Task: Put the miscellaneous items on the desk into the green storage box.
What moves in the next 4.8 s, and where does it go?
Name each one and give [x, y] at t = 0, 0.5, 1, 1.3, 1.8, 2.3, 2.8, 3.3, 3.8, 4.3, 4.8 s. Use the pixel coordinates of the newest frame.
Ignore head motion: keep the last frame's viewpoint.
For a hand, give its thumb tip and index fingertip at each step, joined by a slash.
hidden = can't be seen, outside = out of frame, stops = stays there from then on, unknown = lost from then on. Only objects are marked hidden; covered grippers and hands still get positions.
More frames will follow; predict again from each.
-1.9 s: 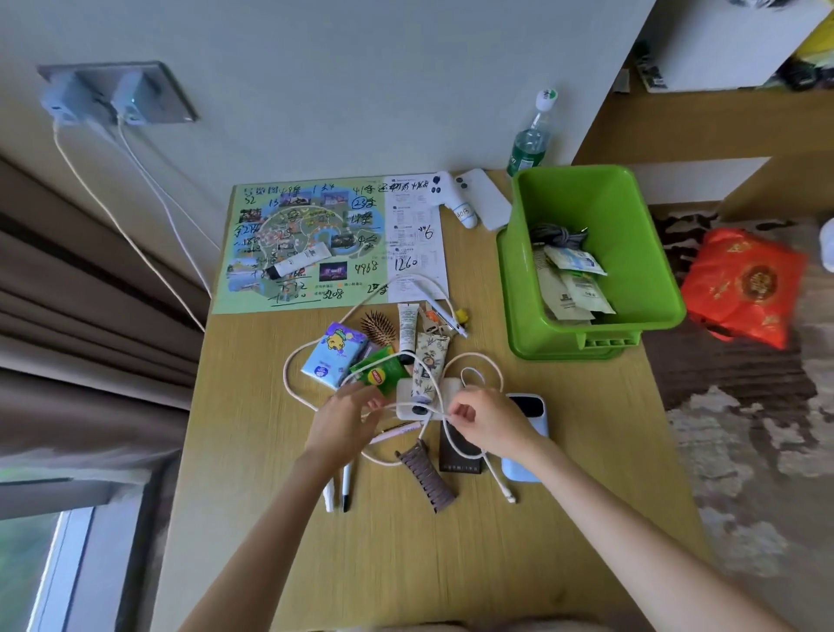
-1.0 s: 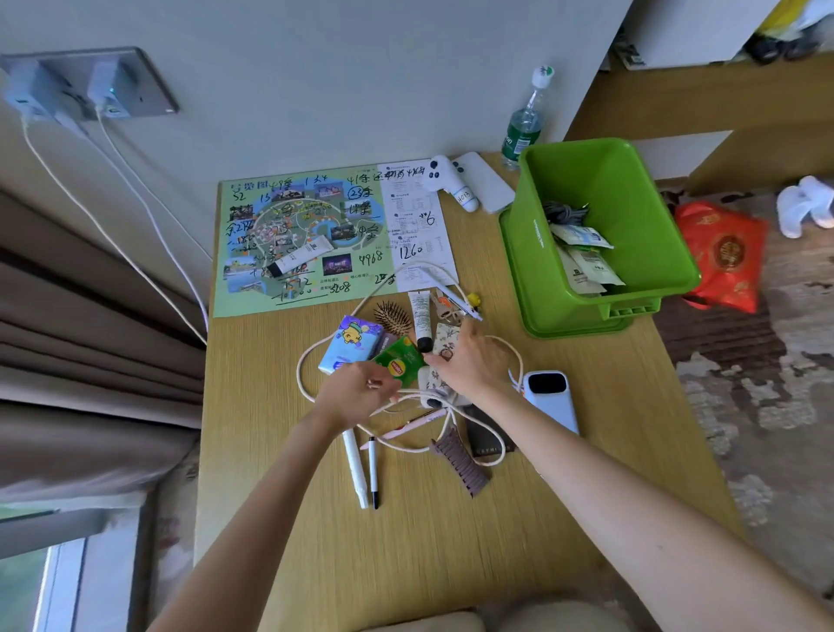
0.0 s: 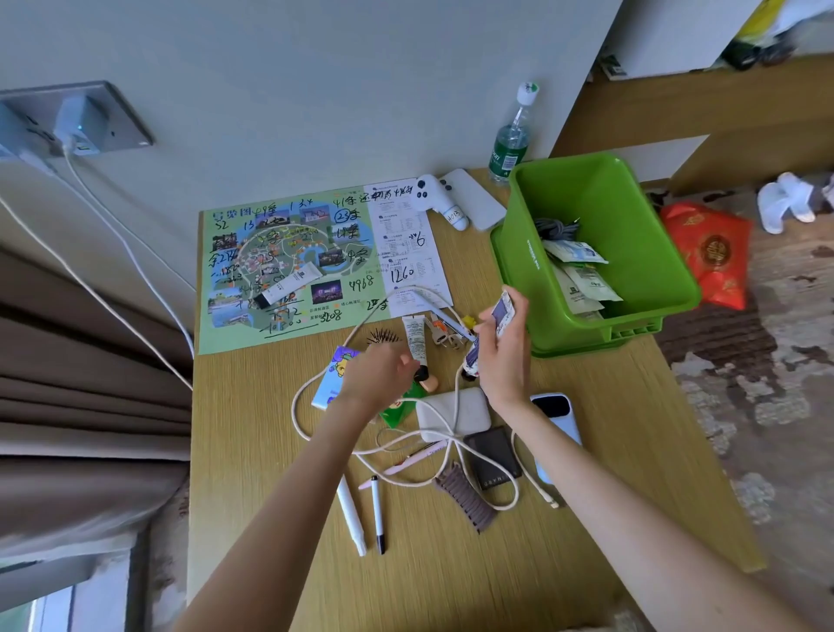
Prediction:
patterned hand cream tube: [490, 332] [451, 321] [458, 316] [473, 310] [494, 310] [588, 255] [665, 218] [594, 290] [627, 243] [726, 226] [726, 226]
white tube with black cap: [416, 344] [418, 327] [355, 311] [320, 332] [317, 360] [314, 392] [425, 279] [453, 247] [487, 216] [499, 207] [572, 217]
blue cartoon tissue pack: [335, 378] [335, 378] [335, 378] [335, 378] [350, 372] [334, 347] [459, 249] [482, 233] [518, 214] [552, 208] [608, 235]
green Lipton tea packet: [404, 403] [404, 403] [404, 403] [404, 403] [393, 394] [371, 351] [497, 264] [515, 245] [548, 233] [613, 234] [591, 298]
keychain charm with yellow bell: [448, 328] [442, 331] [447, 332] [452, 326] [458, 304] [541, 270] [611, 248] hidden hidden hidden hidden
left hand: [414, 358]/[408, 366] [425, 334]/[400, 336] [368, 301]/[373, 316] [348, 343]/[319, 346] [365, 389]/[323, 384] [341, 356]/[345, 375] [470, 250]/[458, 279] [493, 231]/[480, 253] [531, 211]/[510, 232] [578, 197]/[528, 219] [580, 208]/[580, 237]
right hand: [491, 316]/[501, 292] [450, 338]/[457, 329] [457, 344]/[453, 319] [460, 309]/[464, 310] [478, 271]/[464, 282] [557, 215]/[555, 231] [613, 205]/[614, 212] [589, 308]/[577, 312] [585, 250]/[593, 225] [637, 208]/[631, 190] [615, 216]/[618, 210]

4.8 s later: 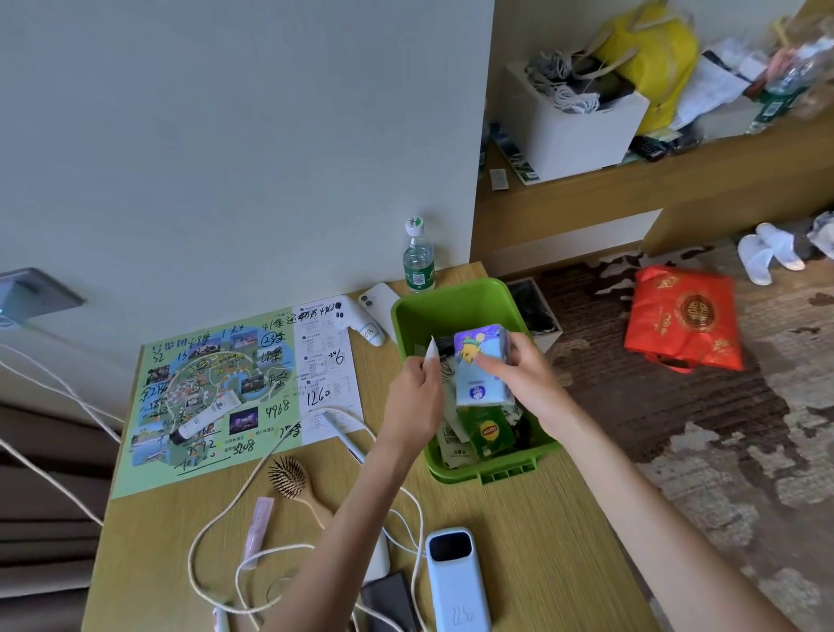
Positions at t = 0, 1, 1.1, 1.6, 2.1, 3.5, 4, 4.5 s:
white tube with black cap: [431, 357] [489, 451] stops
white tube with black cap: [206, 416] [206, 416] [206, 416] [211, 413] [225, 413] [263, 448] [358, 373] [435, 346]
blue cartoon tissue pack: [481, 365] [442, 371] stops
wooden hairbrush: [298, 486] [298, 486] [298, 486] [298, 486] [298, 486] [313, 422] [488, 319] [490, 361]
pale blue pen: [347, 440] [347, 440] [347, 440] [347, 440] [334, 428] [342, 434] [509, 330] [505, 362]
left hand: [430, 353]/[437, 379] [433, 378]/[436, 370] [387, 370]/[394, 365] [225, 442]/[212, 419] [220, 420]/[202, 411] [267, 451]/[253, 475] [367, 380]/[355, 397] [446, 347]/[433, 363]
right hand: [474, 353]/[484, 342] [501, 364]/[500, 332] [461, 368]/[455, 342] [334, 442]/[322, 426] [335, 440]/[339, 433] [317, 456]/[324, 449] [489, 349]/[501, 345] [522, 359]/[523, 326]

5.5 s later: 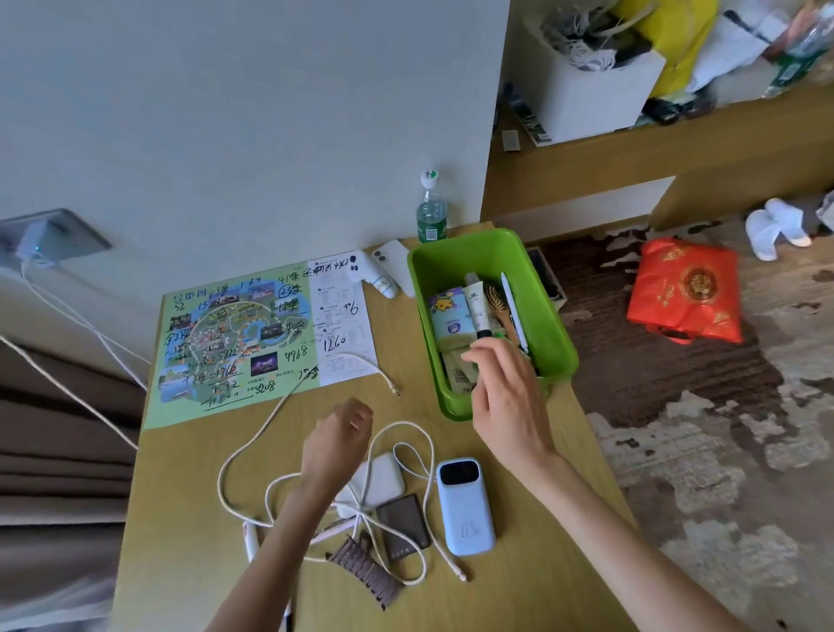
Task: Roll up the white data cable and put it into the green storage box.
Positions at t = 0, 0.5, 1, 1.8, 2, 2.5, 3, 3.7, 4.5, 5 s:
white data cable: [361, 513] [361, 513] [344, 509] [377, 467] stops
light blue power bank: [464, 506] [459, 502] [470, 501] [464, 477] [456, 458] [482, 334] [474, 346] [470, 361] stops
white power bank: [371, 485] [371, 485] [371, 485] [378, 457] [364, 446] [360, 361] [366, 324] [462, 337] [493, 362] [500, 369]
left hand: [367, 416]/[371, 417] [366, 492]/[356, 481] [326, 448]/[319, 448] [384, 464]/[373, 444] [375, 440]/[358, 433] [369, 341]/[362, 338] [369, 310]/[362, 304] [463, 300]/[469, 297] [470, 361]/[478, 342] [369, 378]/[377, 369]
right hand: [486, 381]/[469, 358] [440, 506]/[472, 465] [444, 508]/[487, 486] [437, 483]/[480, 467] [428, 461]/[473, 444] [457, 324]/[502, 307] [475, 337]/[495, 329] [469, 294]/[464, 301] [510, 331]/[511, 320] [441, 391]/[423, 378]

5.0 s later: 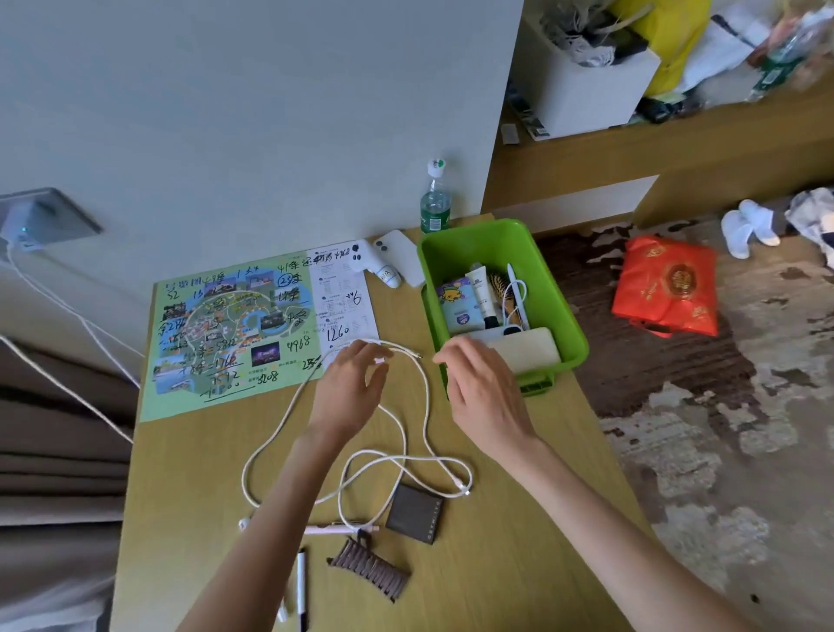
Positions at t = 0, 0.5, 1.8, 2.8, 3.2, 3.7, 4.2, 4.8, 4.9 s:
white data cable: [388, 457] [388, 457] outside hidden hidden outside outside outside outside
left hand: [383, 366]/[390, 356] [350, 481]/[338, 467] outside/[112, 55] unknown
right hand: [458, 376]/[441, 364] [424, 464]/[437, 440] outside unknown

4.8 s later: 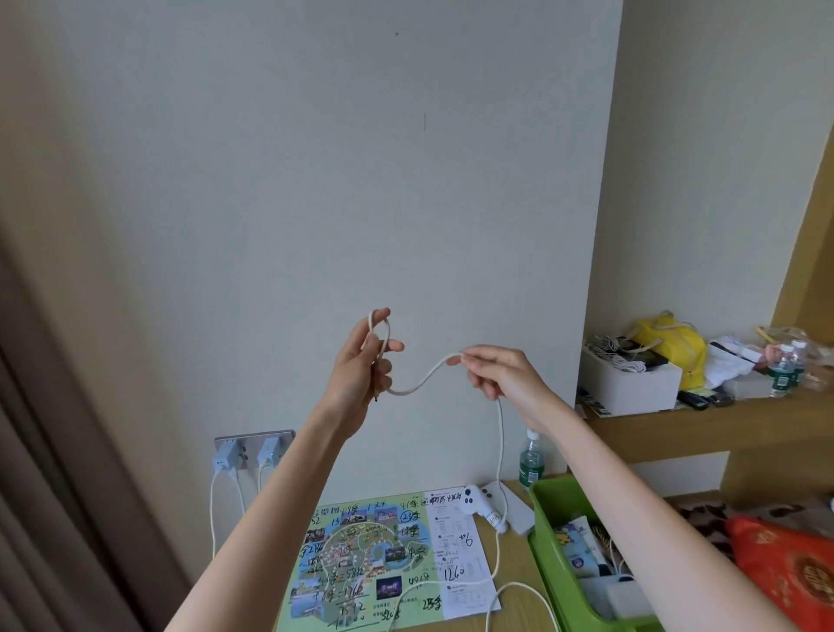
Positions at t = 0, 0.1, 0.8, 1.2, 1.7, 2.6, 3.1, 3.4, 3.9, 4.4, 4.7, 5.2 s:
white data cable: [404, 388] [408, 378] [431, 368] [401, 342] [418, 336] [367, 345] [421, 381] [414, 366] [413, 354] [380, 335] [341, 338] [418, 380]
left hand: [377, 333]/[391, 312] [394, 338]/[410, 319] [441, 359]/[447, 381] [397, 325]/[421, 337] [417, 318]/[443, 327] [366, 331]/[379, 346] [435, 349]/[444, 379] [418, 347]/[431, 360] [410, 336]/[432, 339] [377, 320]/[394, 337] [339, 324]/[350, 340] [422, 340]/[427, 381]
right hand: [463, 360]/[450, 364] [453, 345]/[442, 347] [434, 332]/[432, 336] [452, 339]/[448, 365] [427, 332]/[434, 369] [454, 375]/[456, 381] [433, 340]/[434, 347] [450, 337]/[441, 363] [435, 350]/[432, 382] [430, 377]/[435, 404] [454, 386]/[455, 397] [425, 337]/[424, 348]

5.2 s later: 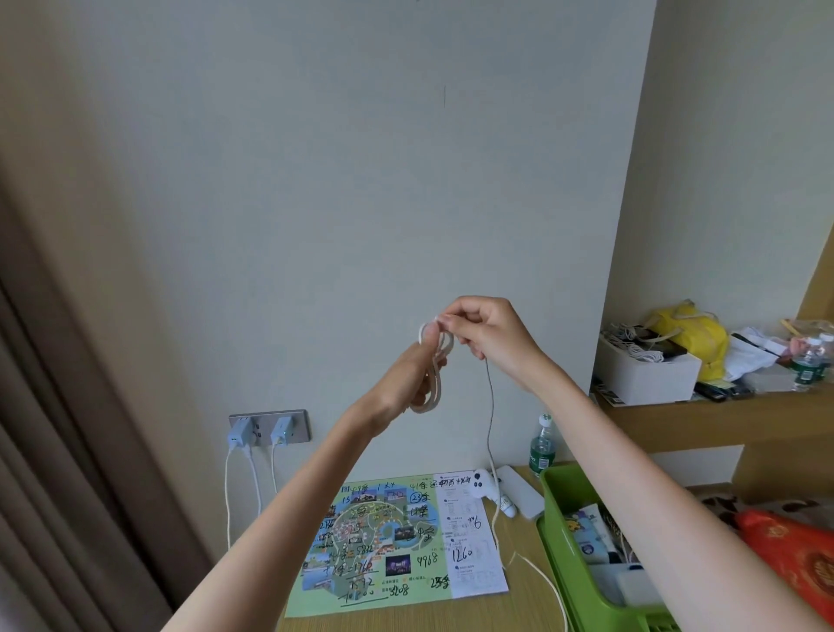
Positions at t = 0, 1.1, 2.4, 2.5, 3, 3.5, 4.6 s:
white data cable: [434, 362] [413, 335] [438, 371] [440, 372] [429, 372] [408, 349] [367, 346]
left hand: [440, 322]/[444, 363] [415, 322]/[425, 338] [450, 366]/[458, 379] [451, 368]/[457, 383] [434, 364]/[436, 387] [410, 332]/[430, 335] [364, 326]/[381, 343]
right hand: [442, 319]/[441, 329] [432, 351]/[437, 385] [444, 366]/[449, 351] [449, 365]/[448, 357] [448, 351]/[444, 355] [457, 336]/[457, 372] [454, 370]/[467, 384]

